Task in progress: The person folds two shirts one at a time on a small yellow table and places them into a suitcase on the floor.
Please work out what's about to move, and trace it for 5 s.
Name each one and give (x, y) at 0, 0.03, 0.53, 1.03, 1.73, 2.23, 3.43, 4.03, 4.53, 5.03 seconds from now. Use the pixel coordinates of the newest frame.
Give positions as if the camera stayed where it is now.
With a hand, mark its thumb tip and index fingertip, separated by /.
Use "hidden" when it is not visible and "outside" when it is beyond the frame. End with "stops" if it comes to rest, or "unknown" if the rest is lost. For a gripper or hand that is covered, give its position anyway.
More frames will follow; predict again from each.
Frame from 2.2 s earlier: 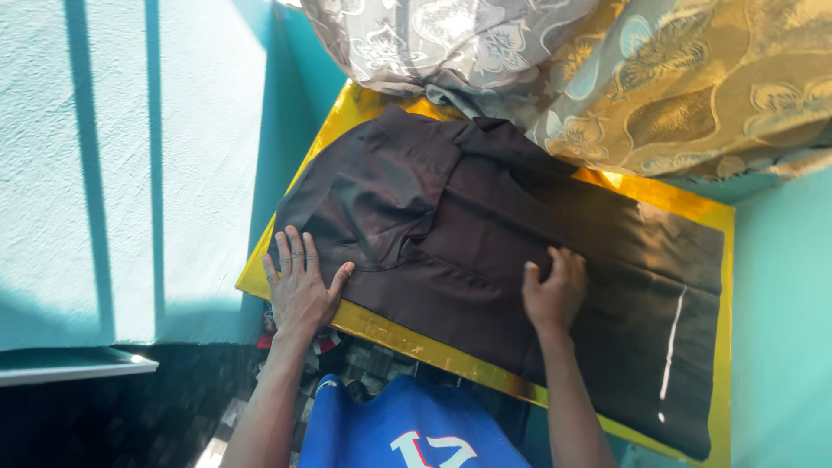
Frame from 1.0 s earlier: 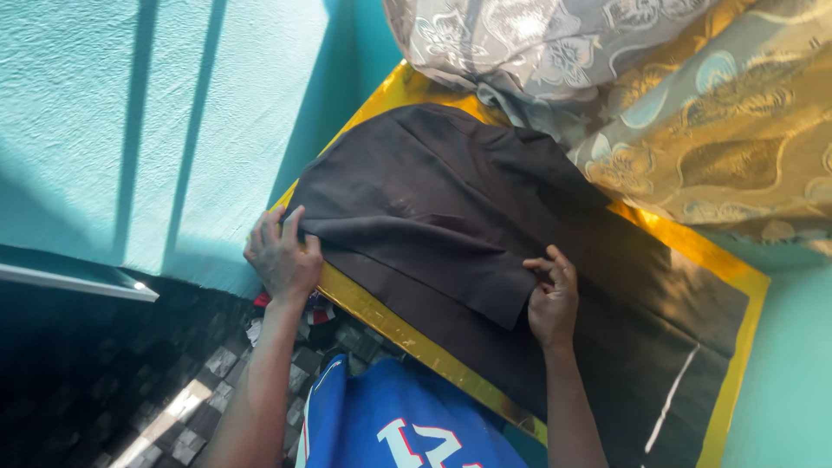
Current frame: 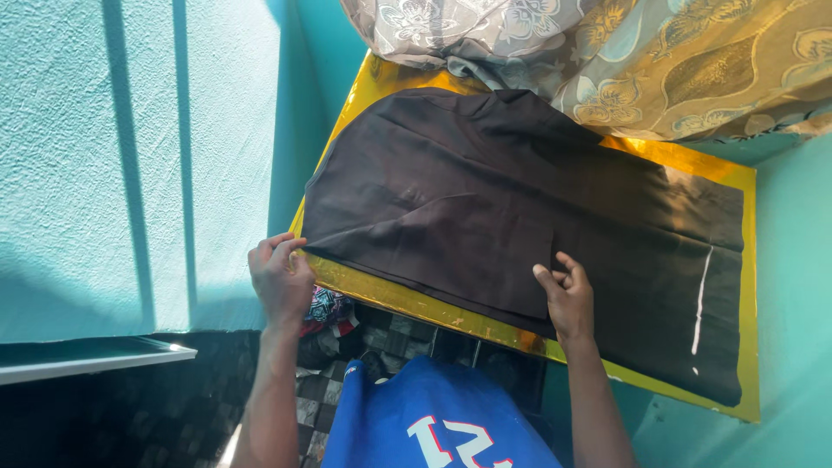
dark brown shirt: (520, 234) (520, 235) (521, 232) (533, 230) (533, 230) (512, 245) (507, 258) (510, 262) (520, 264) (524, 262)
left hand: (302, 251)/(306, 239) (301, 250)/(307, 236) (427, 263)/(403, 220) (488, 251)/(467, 208) (490, 231)/(468, 202) (487, 126)/(467, 90) (444, 213)/(449, 208) (538, 228)/(522, 187) (498, 229)/(494, 216) (419, 196)/(418, 197)
right hand: (537, 271)/(558, 256) (537, 269)/(560, 255) (535, 280)/(545, 259) (525, 252)/(540, 231) (632, 256)/(645, 246) (676, 217)/(691, 184) (703, 317)/(707, 329) (653, 263)/(679, 255) (647, 246)/(690, 243) (649, 244)/(693, 243)

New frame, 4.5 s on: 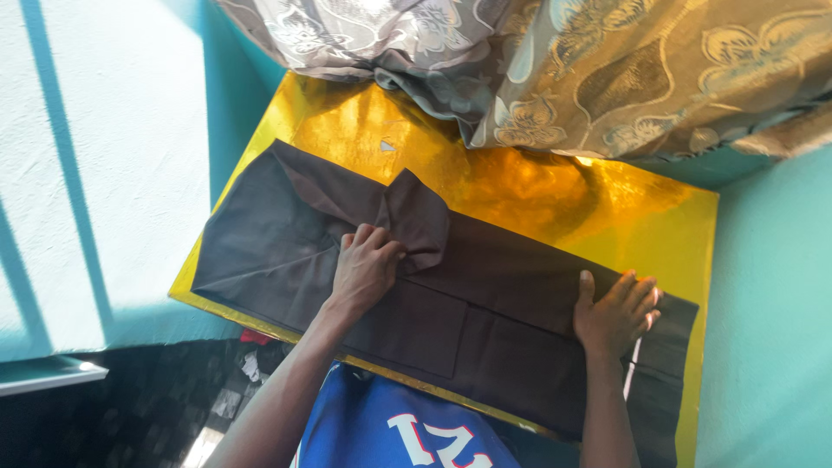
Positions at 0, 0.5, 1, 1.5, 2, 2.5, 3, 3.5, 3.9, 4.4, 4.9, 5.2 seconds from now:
dark brown shirt: (435, 292) (439, 290) (442, 289) (429, 282) (429, 282) (429, 282) (428, 284) (394, 269) (402, 268) (429, 273) (442, 281) (435, 280)
left hand: (405, 257)/(403, 241) (312, 220)/(316, 220) (280, 140)/(276, 132) (433, 236)/(425, 186) (432, 225)/(412, 175) (338, 199)/(319, 169) (291, 170)/(294, 162) (267, 171)/(273, 158) (265, 170)/(264, 151) (291, 182)/(275, 155) (333, 185)/(309, 155) (349, 198)/(332, 163)
right hand: (585, 275)/(637, 272) (587, 273)/(640, 273) (598, 272)/(658, 281) (556, 272)/(606, 269) (651, 270)/(705, 279) (660, 273)/(700, 272) (295, 330)/(323, 308) (344, 282)/(364, 255) (426, 229)/(481, 197) (462, 251)/(480, 218) (462, 290)/(470, 257) (470, 287)/(482, 262)

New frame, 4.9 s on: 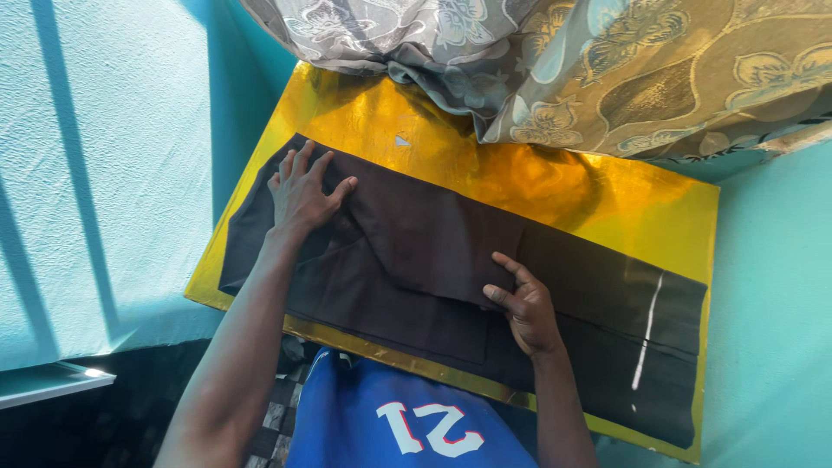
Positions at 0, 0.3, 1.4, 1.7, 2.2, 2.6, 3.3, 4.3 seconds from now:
dark brown shirt: (462, 279) (454, 279) (451, 276) (471, 290) (488, 285) (464, 271) (419, 258) (423, 259)
left hand: (353, 184)/(327, 153) (369, 197)/(350, 161) (509, 276)/(504, 225) (536, 293)/(526, 238) (544, 295)/(532, 242) (481, 245)/(481, 228) (419, 221)/(428, 172) (409, 297)/(359, 274)
right hand: (488, 290)/(492, 257) (494, 286)/(503, 262) (684, 310)/(721, 333) (713, 316)/(732, 330) (750, 307)/(745, 300) (558, 245)/(556, 232) (534, 260)/(554, 250) (567, 228)/(577, 221)

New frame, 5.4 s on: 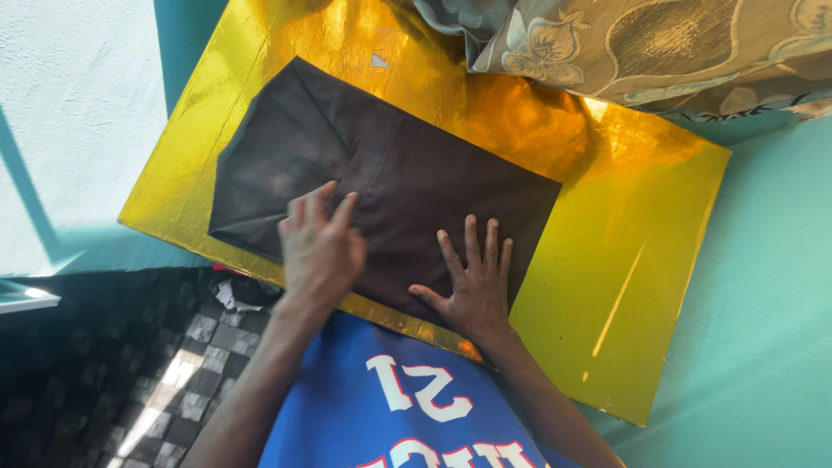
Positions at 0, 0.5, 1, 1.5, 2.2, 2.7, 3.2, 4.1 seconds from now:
dark brown shirt: (390, 198) (390, 198) (377, 203) (261, 160) (267, 154) (250, 156) (303, 175) (324, 186)
left hand: (352, 239)/(350, 198) (401, 221)/(381, 163) (426, 222)/(423, 177) (308, 127)/(368, 138) (250, 120)/(262, 73) (204, 134)/(215, 85) (262, 175)/(264, 117) (266, 191)/(273, 134)
right hand: (412, 293)/(441, 231) (451, 268)/(489, 233) (492, 275)/(514, 267) (334, 192)/(384, 156) (292, 208)/(317, 189) (262, 194)/(298, 160) (348, 207)/(385, 171) (307, 168)/(357, 142)

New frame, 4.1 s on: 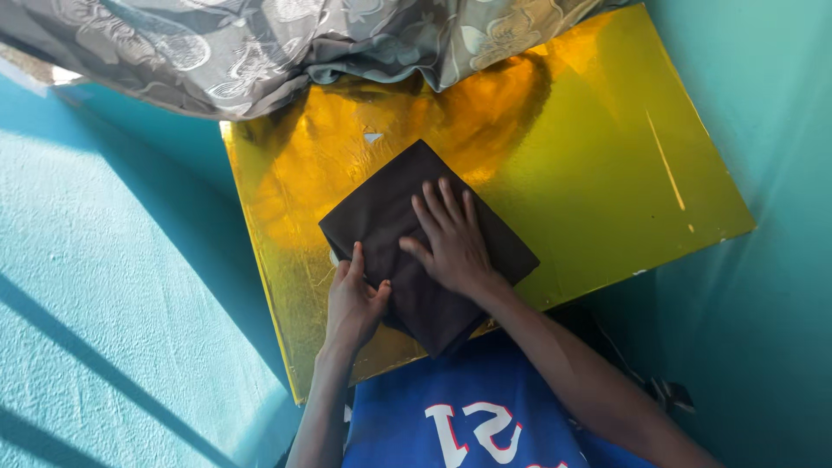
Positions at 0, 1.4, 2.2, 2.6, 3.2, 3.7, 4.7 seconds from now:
dark brown shirt: (426, 247) (525, 169) (510, 209) (488, 209) (487, 207) (479, 226) outside
left hand: (386, 287)/(355, 244) (453, 166)/(445, 151) (494, 245)/(472, 230) (456, 229)/(415, 216) (453, 243)/(401, 233) (449, 272)/(406, 260) outside
right hand: (404, 245)/(419, 199) (598, 141)/(596, 111) (565, 199)/(558, 174) (527, 178)/(531, 152) (540, 207)/(578, 184) (533, 202)/(547, 172) outside

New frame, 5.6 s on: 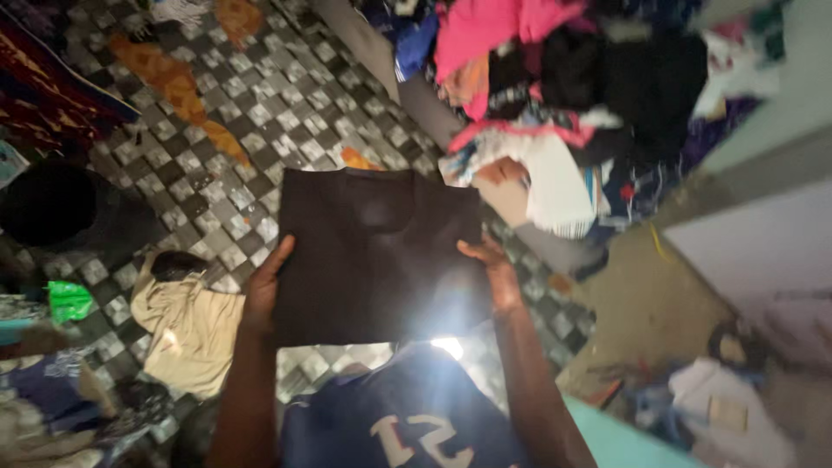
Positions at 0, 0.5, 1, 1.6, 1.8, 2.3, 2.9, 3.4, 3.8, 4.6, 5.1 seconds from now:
dark brown shirt: (381, 257) (294, 124) outside outside outside outside outside outside outside outside outside
left hand: (287, 237)/(315, 231) (200, 128)/(224, 121) outside outside outside outside outside outside outside outside outside
right hand: (466, 242)/(466, 225) (367, 106)/(363, 97) outside outside outside outside outside outside outside outside outside

